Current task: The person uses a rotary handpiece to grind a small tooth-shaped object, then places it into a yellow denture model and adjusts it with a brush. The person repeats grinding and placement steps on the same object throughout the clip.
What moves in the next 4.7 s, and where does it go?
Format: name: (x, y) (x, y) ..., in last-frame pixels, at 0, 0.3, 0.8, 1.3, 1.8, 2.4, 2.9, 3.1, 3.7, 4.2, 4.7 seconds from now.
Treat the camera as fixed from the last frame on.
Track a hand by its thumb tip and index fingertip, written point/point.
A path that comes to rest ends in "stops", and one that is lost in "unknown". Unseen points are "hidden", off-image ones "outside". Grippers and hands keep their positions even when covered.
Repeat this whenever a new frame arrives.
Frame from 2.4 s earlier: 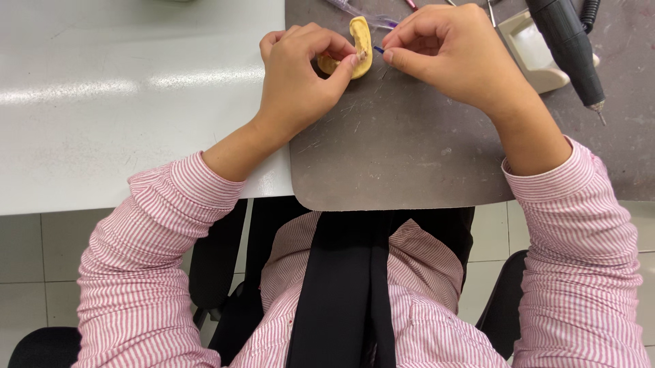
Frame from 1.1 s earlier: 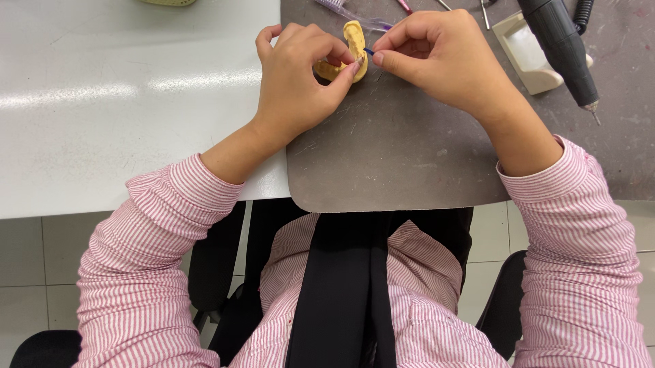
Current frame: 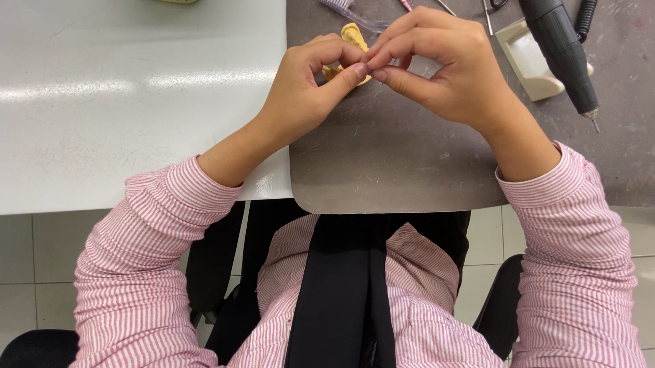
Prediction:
left hand: (363, 70)/(366, 74) (361, 63)/(358, 58) (364, 63)/(359, 62) (358, 61)/(346, 49) (359, 67)/(354, 66) (359, 67)/(350, 66) (360, 67)/(347, 68) (361, 67)/(348, 69) (360, 69)/(355, 60) (360, 69)/(354, 65) (361, 65)/(351, 68)
right hand: (377, 71)/(380, 63) (386, 62)/(386, 54) (381, 61)/(383, 44) (387, 52)/(387, 53) (381, 62)/(380, 60) (377, 62)/(377, 58) stops

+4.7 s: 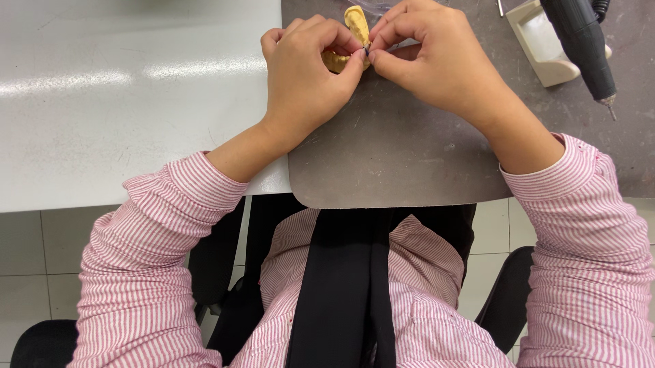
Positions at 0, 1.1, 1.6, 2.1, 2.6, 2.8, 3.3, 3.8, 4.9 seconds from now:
small blue paper strip: (366, 50) (366, 44) (367, 48) hidden hidden hidden (376, 66) (393, 26) (393, 26)
left hand: (361, 55)/(350, 58) (359, 55)/(348, 57) (361, 55)/(350, 57) (363, 55)/(350, 63) (363, 54)/(349, 62) (364, 54)/(350, 62) (363, 55)/(349, 63) (352, 44)/(344, 46) (360, 52)/(361, 43)
right hand: (377, 55)/(375, 49) (381, 48)/(382, 45) (382, 50)/(381, 49) (380, 55)/(378, 52) (382, 55)/(377, 52) (379, 54)/(379, 50) (389, 61)/(392, 55) outside (365, 64)/(370, 45)

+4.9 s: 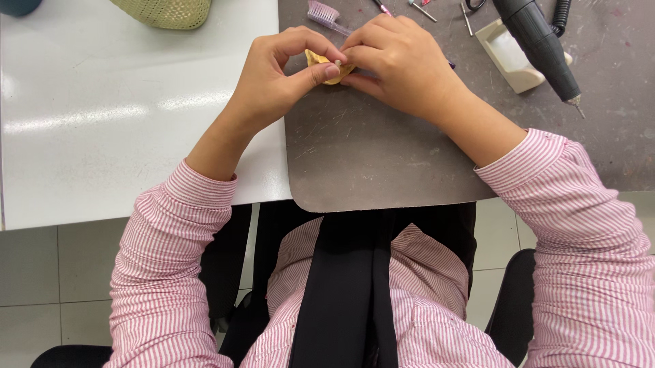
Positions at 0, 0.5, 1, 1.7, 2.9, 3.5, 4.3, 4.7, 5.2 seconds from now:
black rotary handpiece: (536, 43) (552, 17) outside outside (484, 183) (457, 195) (449, 202) stops
yellow denture model: (330, 70) (338, 59) stops
small tooth-shaped crown: (338, 63) (264, 55) (272, 66) (269, 72) (401, 134) (396, 134) stops
left hand: (336, 69)/(337, 61) (269, 66)/(263, 54) (272, 76)/(268, 64) (267, 82)/(264, 73) (397, 143)/(398, 136) stops
right hand: (345, 80)/(348, 63) (526, 45)/(566, 31) outside outside (423, 148)/(457, 129) (401, 156)/(436, 148) (395, 156)/(425, 152) stops

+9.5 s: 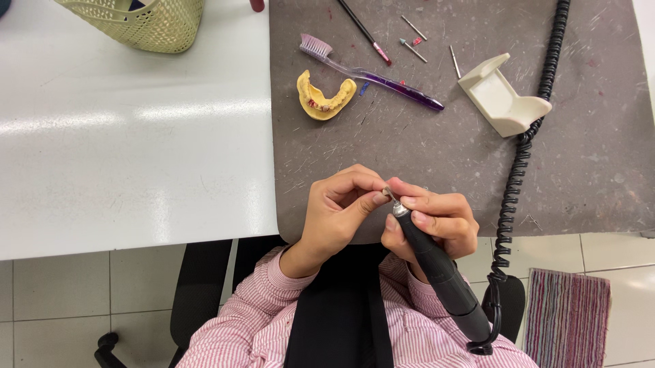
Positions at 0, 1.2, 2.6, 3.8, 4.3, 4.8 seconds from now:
black rotary handpiece: (443, 274) (483, 251) (486, 259) stops
small tooth-shaped crown: (386, 191) hidden (320, 107) (319, 113) (352, 166) (351, 165)
left hand: (383, 197)/(388, 191) (299, 128)/(296, 127) (313, 115)/(310, 113) (312, 116)/(313, 117) (345, 171)/(347, 164) (346, 170)/(349, 163)
right hand: (388, 214)/(419, 215) (429, 200)/(457, 193) (430, 206)/(459, 201) stops

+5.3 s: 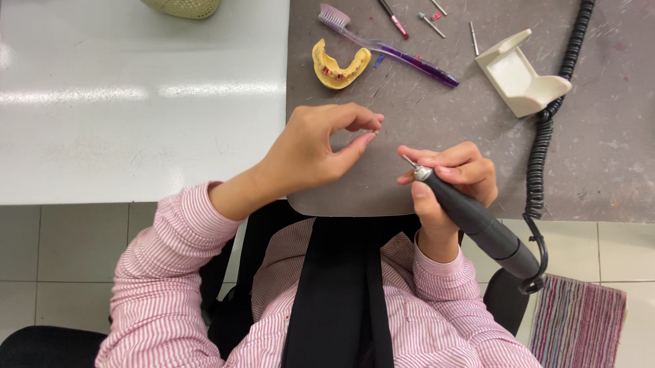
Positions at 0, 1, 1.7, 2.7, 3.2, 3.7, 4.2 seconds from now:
black rotary handpiece: (477, 222) (472, 227) (439, 235) stops
small tooth-shaped crown: (377, 131) hidden (386, 172) stops
left hand: (367, 140)/(372, 125) (391, 164)/(402, 153) (380, 175)/(375, 127) (380, 171)/(375, 135) (381, 170)/(375, 136) (380, 170)/(382, 147) (381, 171)/(380, 146)
right hand: (418, 178)/(448, 167) (417, 188)/(444, 178) (389, 194)/(421, 188) stops

